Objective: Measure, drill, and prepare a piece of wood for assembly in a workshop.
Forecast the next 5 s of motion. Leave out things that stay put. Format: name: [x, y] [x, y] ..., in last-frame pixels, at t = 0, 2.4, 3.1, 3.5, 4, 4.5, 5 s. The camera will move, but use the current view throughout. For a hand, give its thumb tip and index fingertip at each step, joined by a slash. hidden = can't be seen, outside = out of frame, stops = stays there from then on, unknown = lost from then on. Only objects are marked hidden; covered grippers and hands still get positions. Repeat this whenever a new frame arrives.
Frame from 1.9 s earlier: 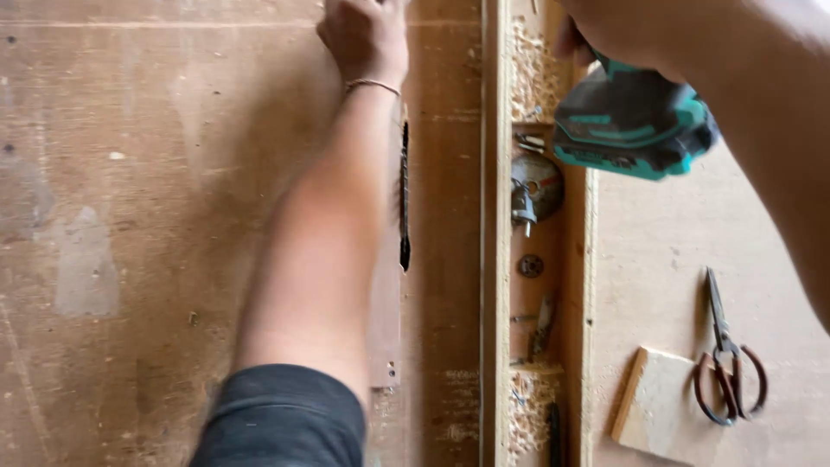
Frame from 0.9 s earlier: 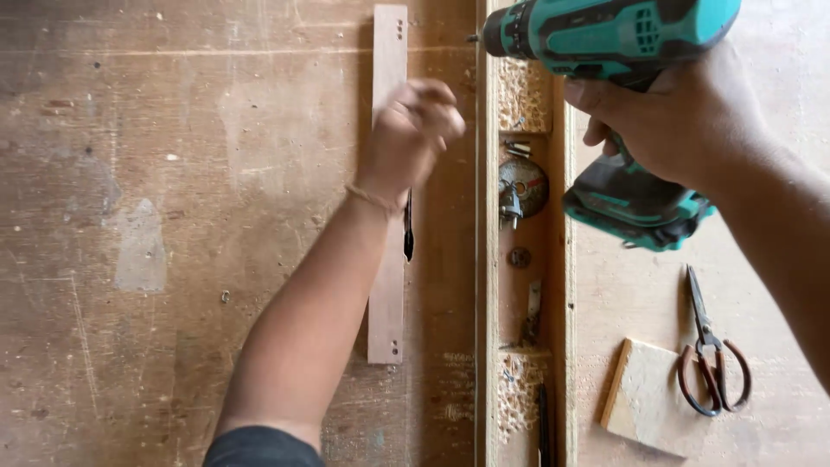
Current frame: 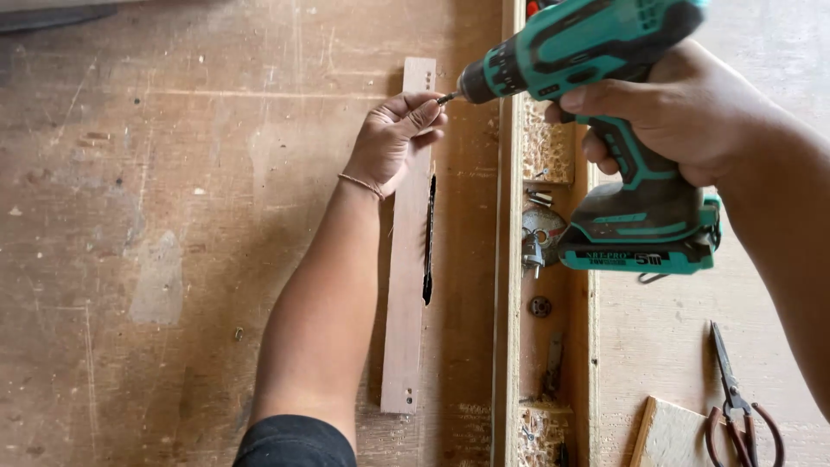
teal cordless drill: [620, 130] [530, 69] [527, 73] [533, 82] [530, 86] [517, 122] [775, 435]
long wooden strip with holes: [410, 236] [401, 201] [404, 200] [402, 195] [399, 197] [410, 202] [367, 366]
small dark screw: [441, 100] [424, 58] [428, 58] [429, 57] [425, 66] hidden hidden
left hand: [431, 98]/[438, 99] [435, 95]/[414, 62] [439, 96]/[418, 60] [441, 93]/[422, 58] [438, 100]/[419, 66] [437, 108]/[423, 74] [413, 204]/[402, 170]
right hand: [566, 102]/[557, 81] [467, 22]/[481, 42] [463, 33]/[483, 48] [455, 32]/[472, 47] [446, 35]/[479, 54] [483, 76]/[493, 70] [702, 397]/[736, 354]

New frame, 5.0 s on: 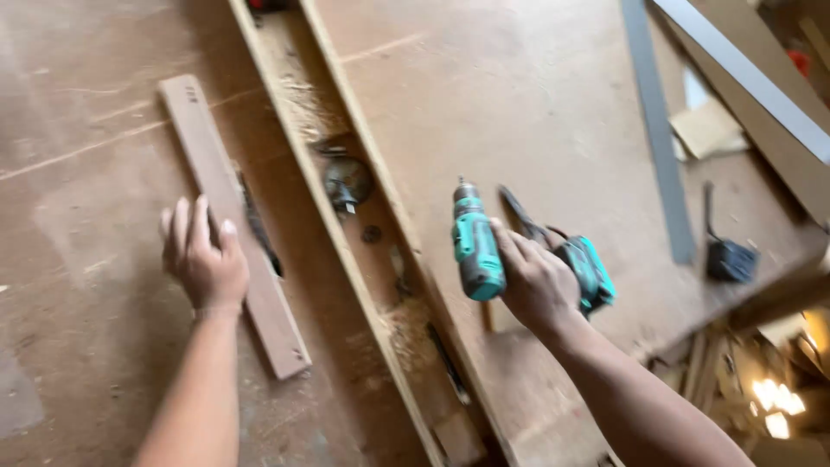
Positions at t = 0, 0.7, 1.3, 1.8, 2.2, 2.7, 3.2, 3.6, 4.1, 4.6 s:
teal cordless drill: [512, 257] [511, 335] stops
black tape measure with green blade: [730, 261] [684, 258] [640, 302] outside outside outside outside outside outside outside
left hand: [228, 223]/[203, 198] [229, 318]/[142, 316] [351, 440]/[322, 399] outside outside outside/[328, 433] [198, 453]/[208, 459] [215, 455]/[223, 463] [228, 449]/[248, 447] [224, 445]/[253, 445]
right hand: [498, 259]/[495, 218] [664, 263]/[654, 267] [638, 287]/[627, 261] outside/[419, 432] outside outside/[331, 463] [399, 393]/[394, 359] [431, 377]/[432, 323] [450, 353]/[448, 300] [447, 354]/[444, 300]

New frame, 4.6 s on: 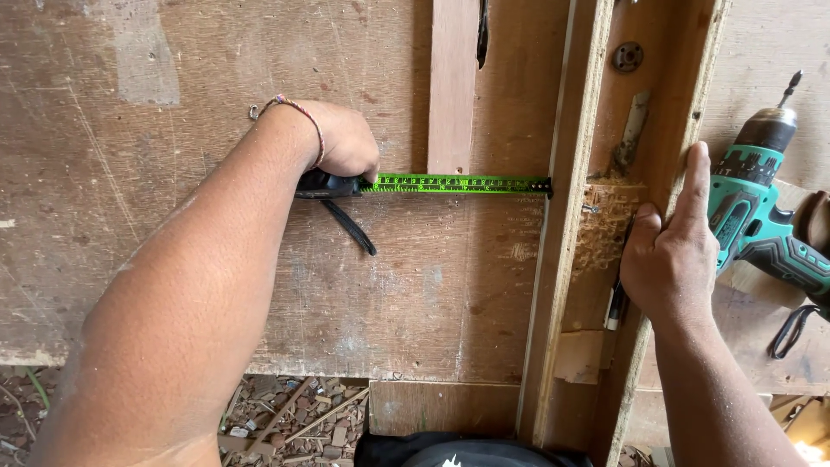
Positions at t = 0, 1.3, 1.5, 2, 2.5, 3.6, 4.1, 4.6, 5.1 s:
black tape measure with green blade: [327, 183] [322, 177] [324, 179] [319, 178] [317, 175] outside outside outside outside
left hand: [354, 169]/[374, 183] [366, 179]/[363, 177] [367, 181]/[355, 176] [358, 174]/[365, 180] [354, 174]/[362, 180] outside outside outside outside
right hand: [651, 212]/[713, 144] [649, 207]/[703, 147] [650, 209]/[715, 147] [645, 198]/[710, 137] [695, 22]/outside outside outside [681, 15]/outside [698, 265]/[769, 175]

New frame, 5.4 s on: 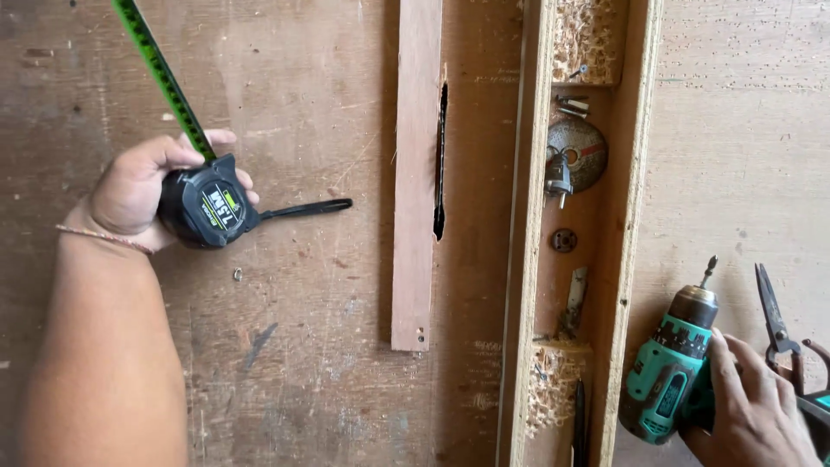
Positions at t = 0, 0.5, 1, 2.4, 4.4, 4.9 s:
teal cordless drill: [687, 383] [712, 369] hidden outside hidden hidden
black tape measure with green blade: [207, 204] [249, 249] [277, 188] stops
long wooden strip with holes: [416, 156] [416, 156] [416, 156] [458, 147] [441, 144] [438, 146]
left hand: [192, 151]/[235, 140] [227, 196]/[253, 190] [424, 55]/outside outside outside outside
right hand: [694, 429]/[728, 335] [714, 411]/[757, 342] unknown

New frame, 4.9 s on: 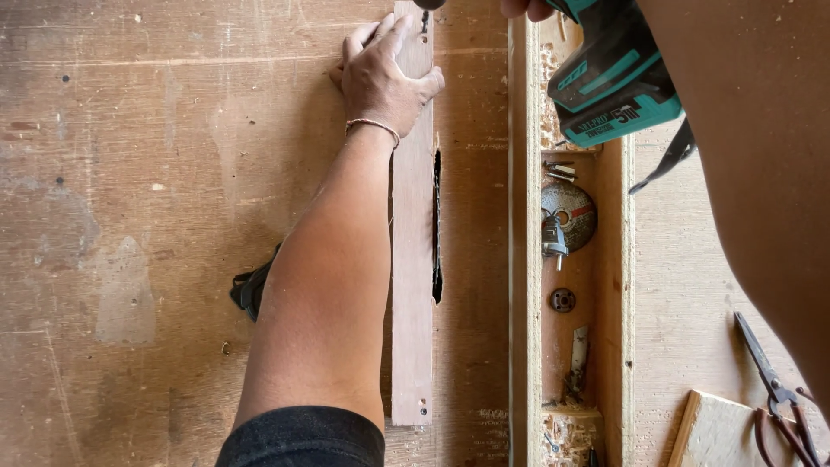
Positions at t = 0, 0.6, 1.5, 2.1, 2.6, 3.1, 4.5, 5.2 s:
teal cordless drill: hidden hidden hidden hidden hidden [585, 55] [766, 289] [766, 289]
black tape measure with green blade: [255, 288] [255, 288] [255, 288] [255, 288] [255, 288] [255, 288] outside [234, 90]
left hand: [439, 75]/[406, 14] [436, 76]/[406, 14] [436, 73]/[410, 15] [445, 72]/[420, 15] [443, 73]/[420, 20] [442, 78]/[422, 30] outside/[455, 363] [279, 79]/[280, 79]

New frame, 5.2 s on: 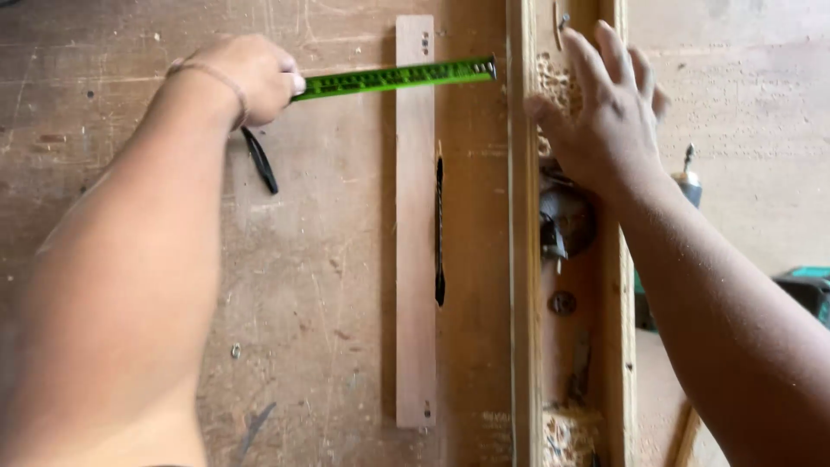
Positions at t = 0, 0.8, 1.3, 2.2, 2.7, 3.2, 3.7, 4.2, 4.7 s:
teal cordless drill: [687, 214] [687, 214] [687, 214] [687, 214] [687, 214] [687, 214] [687, 214] [689, 189] [752, 106]
black tape measure with green blade: [259, 97] [309, 38] [300, 53] [283, 83] [170, 414] outside outside stops
left hand: [298, 88]/[299, 90] [364, 34]/[327, 16] unknown
right hand: [528, 106]/[562, 41] [540, 83]/[552, 41] [539, 80]/[551, 43] [568, 126]/[611, 72] outside outside outside [675, 255]/[713, 178] [760, 103]/[765, 81]

